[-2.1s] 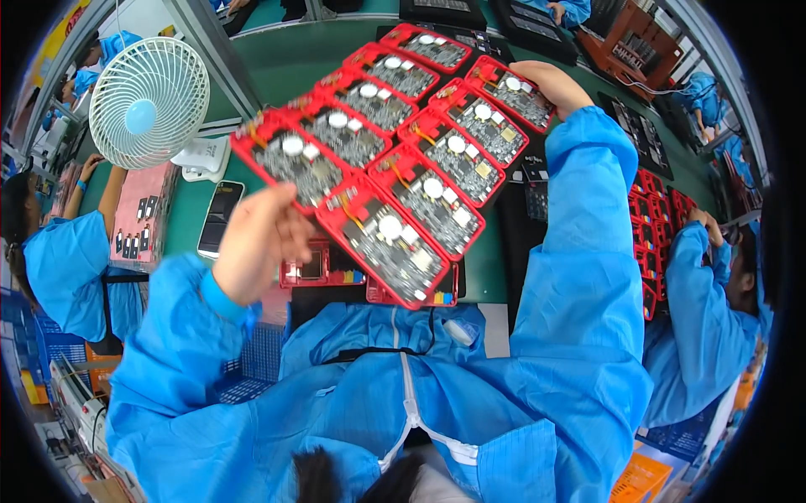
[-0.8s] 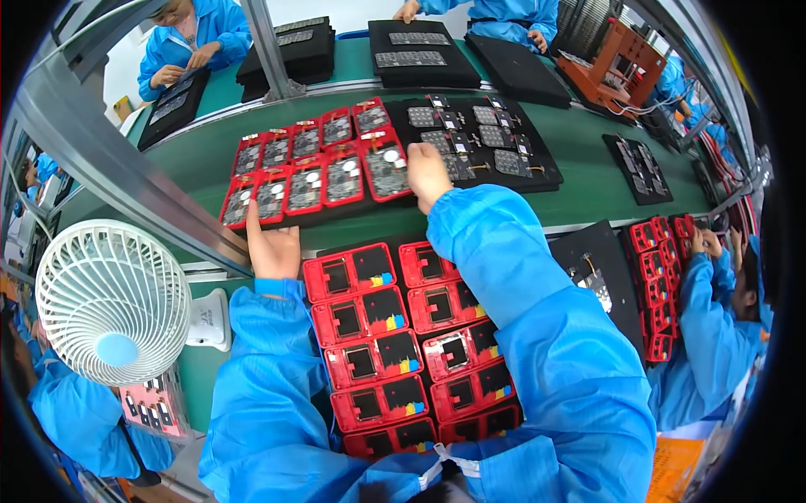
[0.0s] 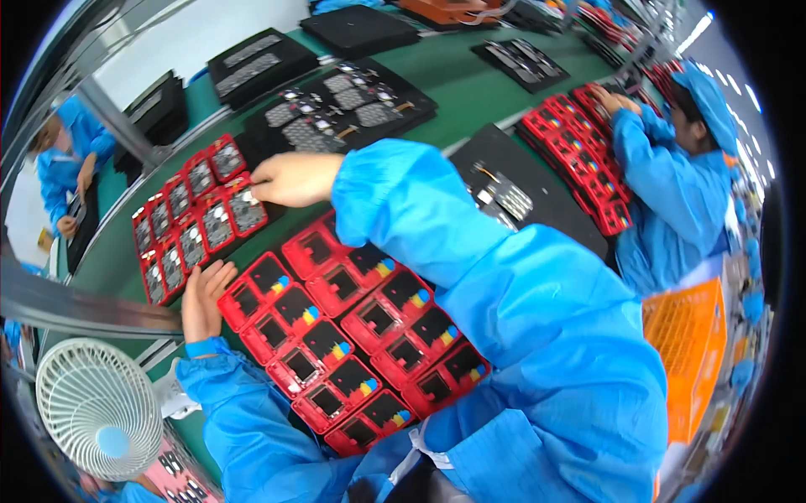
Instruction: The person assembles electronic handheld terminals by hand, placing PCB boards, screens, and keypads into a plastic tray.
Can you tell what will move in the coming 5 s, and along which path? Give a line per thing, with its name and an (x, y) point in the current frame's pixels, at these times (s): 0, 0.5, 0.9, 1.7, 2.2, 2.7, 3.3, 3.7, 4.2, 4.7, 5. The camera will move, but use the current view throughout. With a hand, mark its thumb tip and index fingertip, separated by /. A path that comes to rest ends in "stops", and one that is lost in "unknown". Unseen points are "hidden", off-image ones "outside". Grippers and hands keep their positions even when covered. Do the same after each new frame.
black tray of red terminals with circuit boards: (199, 216) (235, 209) stops
circuit board with screen: hidden (504, 204) (494, 208) (428, 377) (465, 387) (486, 391) (457, 395) (454, 401) (455, 394) (460, 391) (459, 387)
small clear plastic film: hidden hidden hidden hidden (505, 365) (562, 366) (537, 381) (527, 385) (525, 373) stops
left hand: (192, 264)/(220, 260) (187, 263)/(208, 247) (186, 274)/(209, 247) (393, 393)/(387, 381) (483, 409)/(496, 404) (447, 440)/(445, 428) (437, 428)/(435, 423) (436, 428)/(434, 424) (436, 428)/(434, 423) (441, 426)/(445, 418) (446, 431)/(447, 417)
right hand: (260, 191)/(265, 184) (509, 212)/(521, 192) (492, 229)/(506, 212) (423, 374)/(381, 352) (427, 417)/(416, 410) (497, 396)/(476, 394) (477, 396)/(453, 398) (468, 398)/(443, 403) (471, 388)/(443, 399) (475, 392)/(455, 391) (480, 392)/(468, 385)

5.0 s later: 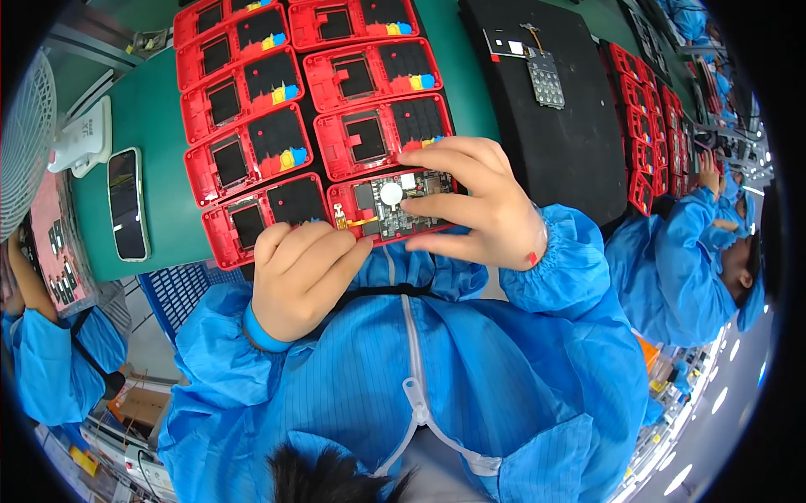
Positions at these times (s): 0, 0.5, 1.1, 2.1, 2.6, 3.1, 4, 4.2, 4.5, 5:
circuit board with screen: (403, 205) (412, 179) (427, 132) hidden hidden hidden (404, 204) (420, 193) stops
circuit board with screen: (539, 74) (539, 74) (539, 74) (539, 74) (539, 74) (539, 74) (539, 74) (539, 74) (553, 75) (554, 82)
red terminal housing with keypad: (390, 207) (402, 182) (424, 134) (444, 138) (440, 136) (438, 136) (391, 214) (413, 195) stops
small clear plastic film: (520, 233) (522, 232) (626, 272) (507, 128) (490, 130) (489, 129) hidden hidden hidden hidden
left hand: (345, 273)/(360, 246) (480, 258)/(527, 169) (576, 259)/(628, 233) (469, 127)/(471, 95) (452, 124)/(456, 93) (454, 126)/(452, 91) (291, 216)/(273, 136) (364, 251)/(377, 218) (357, 252)/(375, 214) (319, 247)/(331, 205)
right hand: (427, 236)/(420, 206) (390, 238)/(366, 209) (471, 233)/(488, 174) (573, 160)/(487, 133) (565, 156)/(480, 136) (564, 154)/(476, 129) (449, 258)/(439, 225) (525, 149)/(535, 109) (569, 80)/(599, 43) (559, 84)/(578, 59)

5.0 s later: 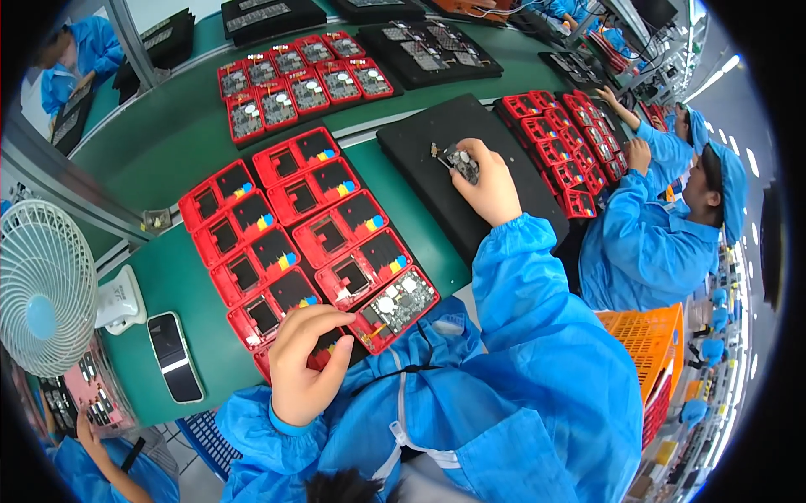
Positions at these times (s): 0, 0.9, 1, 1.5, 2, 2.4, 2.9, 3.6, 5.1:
circuit board with screen: (460, 163) (330, 304) (332, 305) (322, 328) (314, 345) (289, 359) (280, 363) (287, 354) hidden
red terminal housing with keypad: (296, 352) (296, 352) (296, 352) (296, 352) (296, 352) (291, 354) (289, 356) (291, 352) (307, 290)
small clear plastic film: hidden hidden hidden hidden hidden (333, 368) (317, 372) (333, 354) (270, 336)
left hand: (347, 340)/(346, 318) (331, 308)/(316, 283) (325, 306)/(318, 285) (402, 319)/(412, 306) (254, 393)/(233, 379) (267, 393)/(231, 386) (267, 392)/(229, 383) (268, 390)/(232, 378) (252, 340)/(245, 336)
right hand: (457, 173)/(462, 148) (354, 278)/(321, 223) (355, 281)/(321, 228) (333, 331)/(315, 309) (315, 366)/(286, 349) (299, 382)/(263, 372) (289, 384)/(255, 377) (293, 369)/(277, 362) (327, 307)/(291, 309)

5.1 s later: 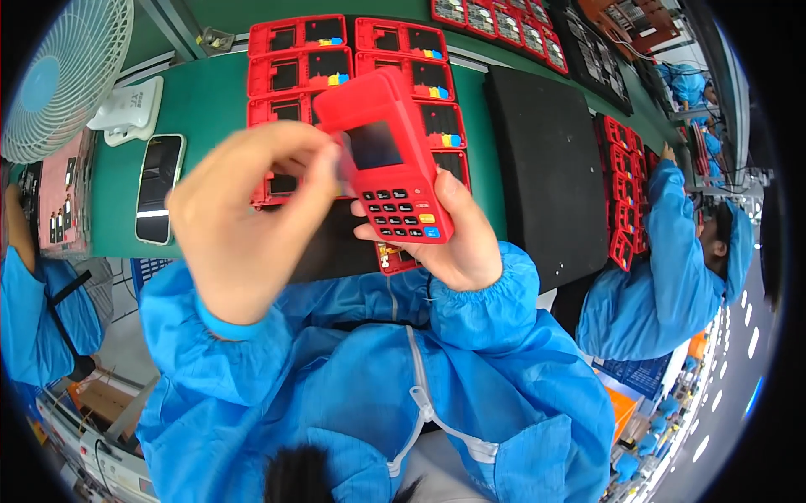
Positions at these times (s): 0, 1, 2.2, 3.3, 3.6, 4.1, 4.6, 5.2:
red terminal housing with keypad: (384, 157) (392, 142) (332, 237) stops
stack of black foam trays: (548, 170) (548, 170) (548, 170) (551, 177) (552, 170) (587, 62) outside outside
small clear plastic film: (343, 163) (381, 141) hidden hidden hidden hidden hidden hidden
left hand: (310, 158)/(307, 143) (338, 142)/(334, 129) (196, 141)/(198, 123) (193, 161)/(201, 146) (227, 135)/(233, 120) (223, 137)/(225, 119) (233, 132)/(229, 112) (247, 132)/(245, 115)
right hand: (449, 164)/(375, 156) (452, 145)/(384, 142) (370, 276)/(352, 223) (602, 265)/(601, 267) (605, 256)/(580, 245) (681, 162)/(658, 145) outside outside

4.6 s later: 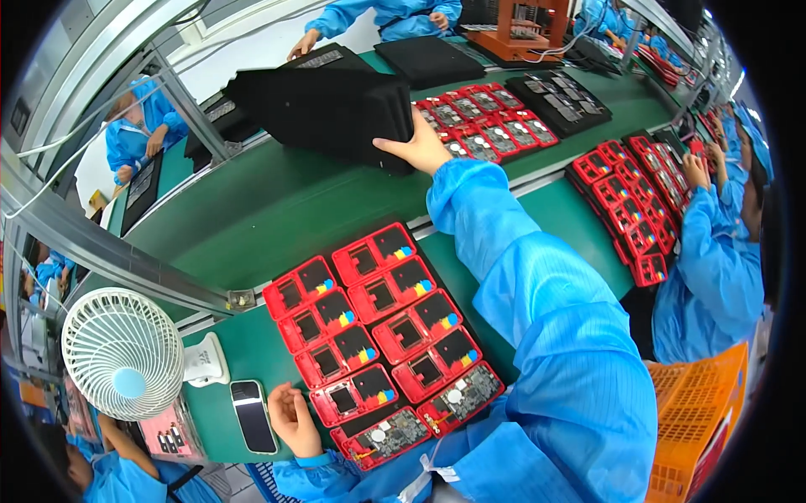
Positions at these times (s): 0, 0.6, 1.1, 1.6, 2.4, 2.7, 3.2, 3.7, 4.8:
black tray of red housings: (371, 340) (371, 340) (371, 340) (371, 340) (398, 337) (357, 319) (380, 331) stops
stack of black foam trays: (327, 113) (386, 89) (445, 27) (427, 57) stops
left hand: (298, 395)/(288, 383) (306, 390)/(299, 380) (307, 390)/(300, 383) (271, 381)/(272, 362) (272, 312)/(280, 283) (234, 295)/(254, 269) (246, 290)/(256, 271) stops
right hand: (379, 139)/(393, 102) (432, 102)/(449, 88) (493, 39)/(487, 56) (475, 134)/(465, 122) (455, 236)/(432, 224) (475, 185)/(452, 176) (475, 329)/(464, 349) (484, 356)/(468, 313) (445, 177)/(428, 147)

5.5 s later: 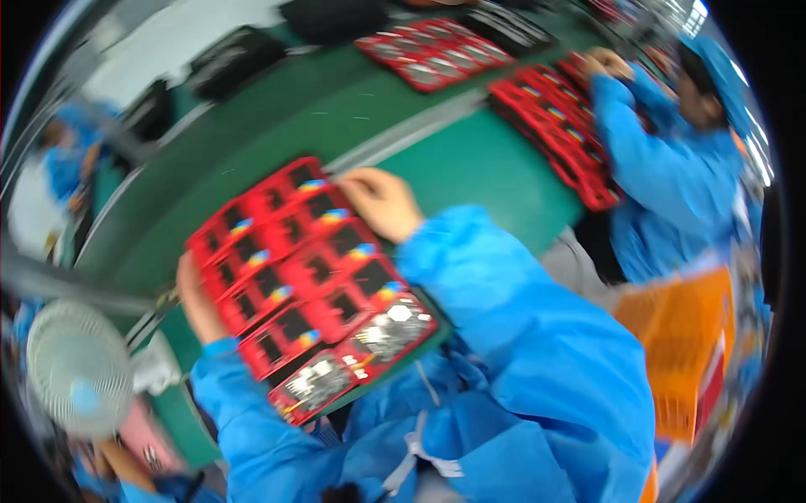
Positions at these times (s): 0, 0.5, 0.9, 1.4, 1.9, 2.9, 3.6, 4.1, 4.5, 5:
left hand: (187, 271)/(193, 252) (213, 275)/(217, 260) (214, 266)/(217, 252) (210, 267)/(213, 255) (208, 276)/(213, 263) (212, 269)/(215, 256) stops
right hand: (346, 185)/(344, 181) (391, 194)/(385, 176) (391, 162)/(384, 149) (366, 170)/(352, 148) (351, 188)/(338, 165) (361, 186)/(352, 146) (371, 194)/(362, 155) (366, 186)/(357, 148) stops

